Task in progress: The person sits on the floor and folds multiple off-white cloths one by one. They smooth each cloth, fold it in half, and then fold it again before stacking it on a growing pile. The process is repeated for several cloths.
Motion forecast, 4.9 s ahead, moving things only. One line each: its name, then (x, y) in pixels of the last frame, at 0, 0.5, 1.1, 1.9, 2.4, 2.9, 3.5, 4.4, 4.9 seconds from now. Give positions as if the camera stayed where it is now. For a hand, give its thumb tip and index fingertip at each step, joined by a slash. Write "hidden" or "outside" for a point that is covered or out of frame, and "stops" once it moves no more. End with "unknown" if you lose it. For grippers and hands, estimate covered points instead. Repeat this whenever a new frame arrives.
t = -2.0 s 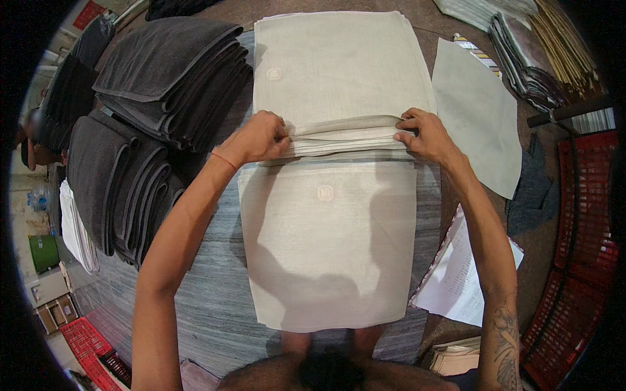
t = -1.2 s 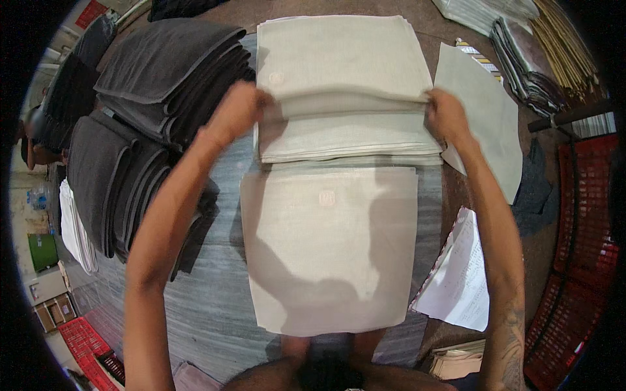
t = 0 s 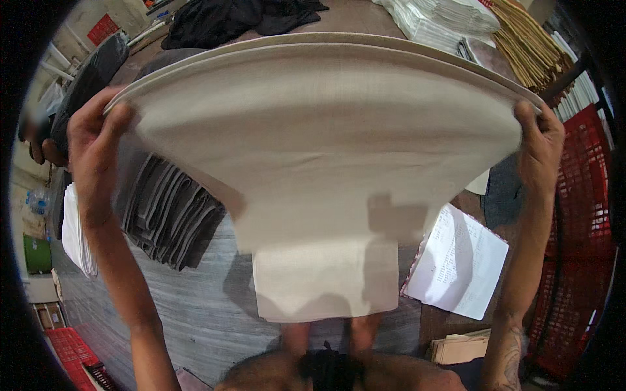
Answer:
off-white cloth with logo: (323, 147) (324, 245) stops
left hand: (123, 112)/(129, 105) (244, 317)/(252, 309) (254, 319)/(259, 314) (254, 206)/(257, 191) (254, 193)/(254, 178) (280, 163)/(278, 152) (275, 161)/(275, 151) (270, 143)/(267, 146) (285, 154)/(275, 150)
right hand: (517, 104)/(509, 96) (415, 295)/(410, 289) (410, 305)/(402, 297) (352, 243)/(352, 226) (359, 237)/(357, 227) (393, 150)/(392, 140) (395, 150)/(395, 143) (395, 131)/(397, 134) (397, 130)/(399, 134)

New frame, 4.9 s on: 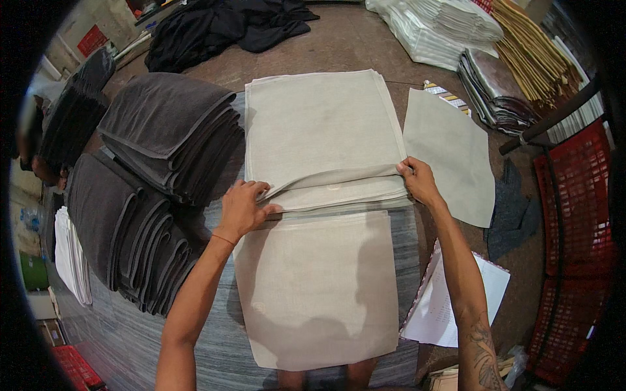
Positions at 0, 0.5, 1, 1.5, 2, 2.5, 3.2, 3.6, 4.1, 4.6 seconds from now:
plain off-white cloth: (322, 124) (320, 121) (322, 135) (322, 125) (320, 133) (321, 125) (319, 71) (346, 26) (442, 166) (510, 86)
left hand: (273, 199)/(262, 194) (259, 176)/(256, 177) (257, 208)/(261, 200) (289, 210)/(266, 191) (258, 201)/(259, 196) (254, 174)/(255, 178) (216, 54)/(217, 51) outside (417, 28)/(398, 33) (462, 33)/(450, 26)
right hand: (398, 165)/(400, 169) (396, 165)/(397, 164) (405, 183)/(403, 177) (406, 154)/(406, 150) (408, 183)/(405, 178) (395, 184)/(405, 179) (427, 66)/(429, 62) (549, 58)/(548, 49) (561, 140)/(559, 138) (578, 137)/(574, 135)

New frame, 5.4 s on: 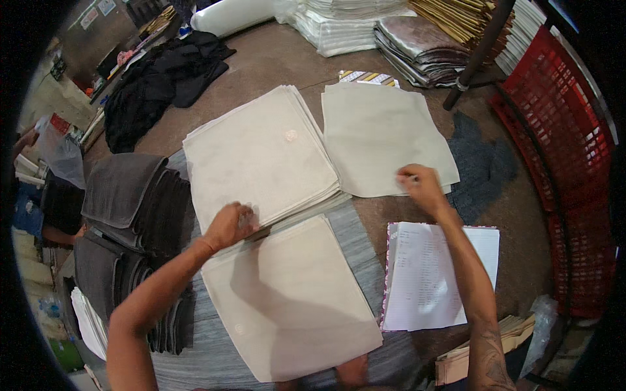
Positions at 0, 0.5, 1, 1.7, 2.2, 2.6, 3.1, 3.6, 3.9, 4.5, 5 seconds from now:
off-white cloth with logo: (261, 159) (232, 165) (230, 165) (123, 366) (246, 363) (288, 309) stops
left hand: (254, 224)/(252, 212) (244, 224)/(245, 222) (210, 223)/(214, 215) (129, 360)/(129, 350) (170, 324)/(174, 324) (213, 268)/(214, 276) (237, 316)/(221, 307) (248, 361)/(230, 349) (235, 247)/(232, 236) (232, 235)/(231, 232) (232, 235)/(226, 232)
right hand: (402, 178)/(402, 174) (328, 187)/(328, 182) (327, 155)/(325, 153) (432, 270)/(434, 268) (378, 254)/(383, 248) (331, 216)/(340, 216) (351, 270)/(360, 252) (382, 319)/(391, 302) (310, 225)/(308, 210) (293, 207)/(297, 201) (293, 217)/(298, 202)

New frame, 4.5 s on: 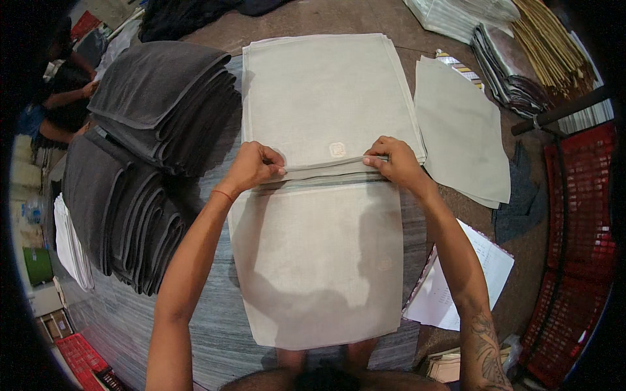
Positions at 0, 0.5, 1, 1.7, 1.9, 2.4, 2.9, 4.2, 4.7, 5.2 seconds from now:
off-white cloth with logo: (329, 98) (328, 99) (328, 97) (332, 106) outside (324, 337) (321, 271) (318, 278) (321, 274) (321, 274)
left hand: (281, 170)/(280, 166) (281, 169)/(274, 164) (277, 158)/(274, 155) (114, 193)/(118, 181) (153, 364)/(158, 354) (196, 255)/(200, 252) (238, 197)/(237, 196) (297, 315)/(293, 298) (269, 287)/(254, 267) (294, 175)/(299, 166)
right hand: (366, 162)/(369, 156) (361, 173)/(370, 158) (361, 162)/(370, 153) (508, 174)/(501, 150) (505, 340)/(492, 317) (430, 247)/(431, 245) (389, 193)/(399, 201) (393, 308)/(407, 294) (375, 274)/(379, 262) (359, 166)/(358, 158)

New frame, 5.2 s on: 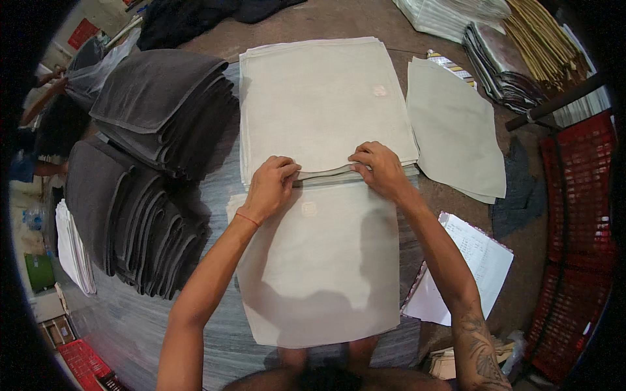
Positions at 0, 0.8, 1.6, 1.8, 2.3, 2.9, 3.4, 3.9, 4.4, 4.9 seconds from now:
off-white cloth with logo: (326, 103) (323, 48) outside (315, 326) (318, 265) (318, 264) (318, 258) (319, 262) (318, 260) (319, 265)
left hand: (292, 175)/(296, 167) (181, 76)/(190, 55) outside/(138, 378) (200, 269)/(197, 269) (237, 202)/(237, 204) (264, 292)/(244, 256) (272, 304)/(246, 295) (258, 302)/(254, 303) (255, 308)/(249, 309) (260, 226)/(245, 211)
right hand: (355, 165)/(353, 158) (451, 69)/(446, 52) (514, 338)/(515, 322) (433, 235)/(432, 234) (385, 192)/(386, 191) (384, 271)/(397, 256) (379, 296)/(389, 286) (387, 291)/(395, 287) (389, 294)/(400, 291) (370, 215)/(374, 206)

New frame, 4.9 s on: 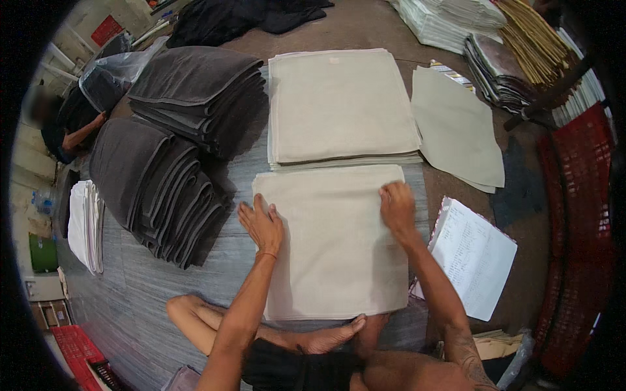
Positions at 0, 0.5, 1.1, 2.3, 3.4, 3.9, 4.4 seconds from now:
off-white cloth with logo: (341, 105) (336, 100) (334, 101) (352, 31) (329, 251) (328, 245) (326, 242)
left hand: (276, 208)/(263, 193) (290, 156)/(292, 154) (288, 150)/(286, 150) (119, 76)/(122, 55) (252, 192)/(250, 190) (253, 176)/(250, 176) (255, 206)/(244, 201)
right hand: (376, 199)/(379, 190) (332, 151)/(333, 149) (344, 147)/(346, 146) (530, 65)/(524, 42) (391, 184)/(398, 189) (388, 173)/(395, 177) (388, 185)/(395, 186)

